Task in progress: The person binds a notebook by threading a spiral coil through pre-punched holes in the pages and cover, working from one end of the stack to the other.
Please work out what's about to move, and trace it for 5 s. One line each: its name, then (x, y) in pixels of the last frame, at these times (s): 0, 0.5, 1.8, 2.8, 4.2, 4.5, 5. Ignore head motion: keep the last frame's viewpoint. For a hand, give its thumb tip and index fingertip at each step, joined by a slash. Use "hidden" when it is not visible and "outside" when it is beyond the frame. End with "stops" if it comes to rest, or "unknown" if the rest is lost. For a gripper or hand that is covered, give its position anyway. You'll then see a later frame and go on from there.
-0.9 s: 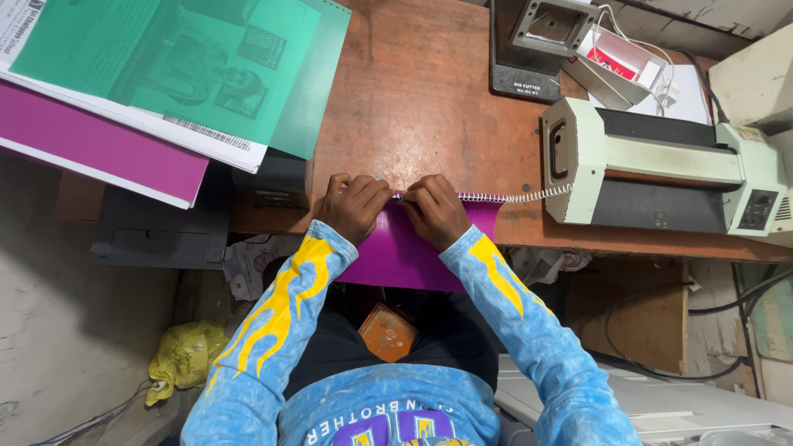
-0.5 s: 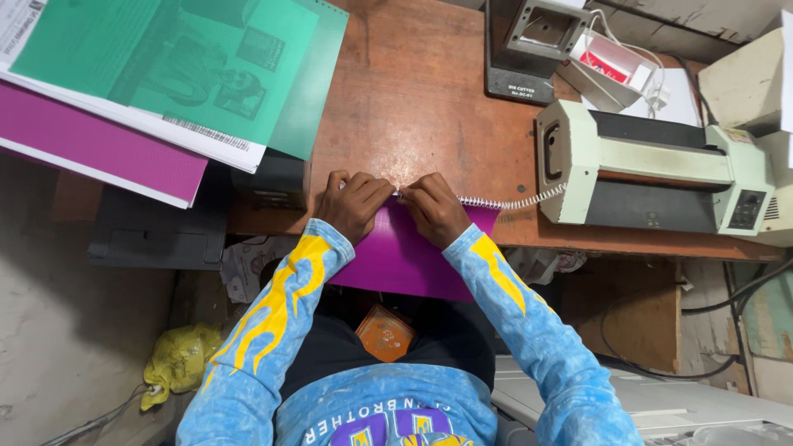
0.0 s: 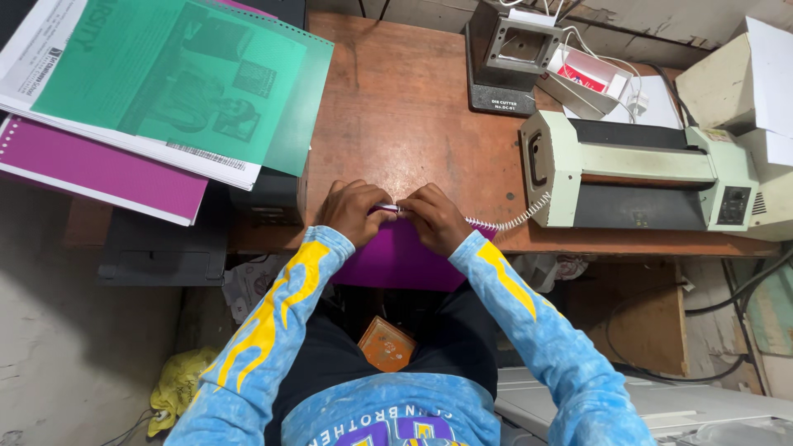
purple-covered notebook: (409, 250) (406, 248) (416, 229) (416, 230) (416, 245) (414, 242) (411, 240)
white spiral coil: (478, 224) (475, 229) (466, 169) (462, 173) (478, 201) (480, 202) (485, 205)
left hand: (394, 216)/(386, 209) (396, 226)/(391, 217) (389, 185)/(383, 178) (383, 190)/(382, 160) (391, 200)/(372, 169) (391, 196)/(391, 187) (391, 194)/(391, 187)
right hand: (406, 214)/(400, 203) (407, 219)/(401, 209) (399, 181)/(401, 178) (388, 186)/(389, 174) (405, 197)/(412, 189) (412, 189)/(408, 186) (408, 185)/(407, 184)

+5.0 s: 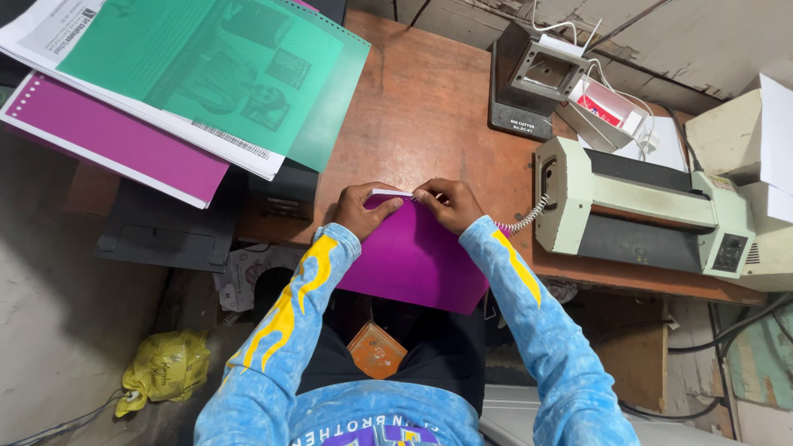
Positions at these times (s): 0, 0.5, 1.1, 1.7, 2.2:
white spiral coil: (493, 224) (483, 224) (491, 230) (467, 199) (473, 194)
left hand: (400, 202)/(401, 195) (390, 204)/(392, 195) (397, 206)/(400, 197) (386, 194)/(385, 186) (390, 192)/(387, 184)
right hand: (418, 195)/(417, 194) (403, 203)/(412, 190) (415, 206)/(419, 200) (472, 199)/(471, 200) (455, 199)/(459, 194)

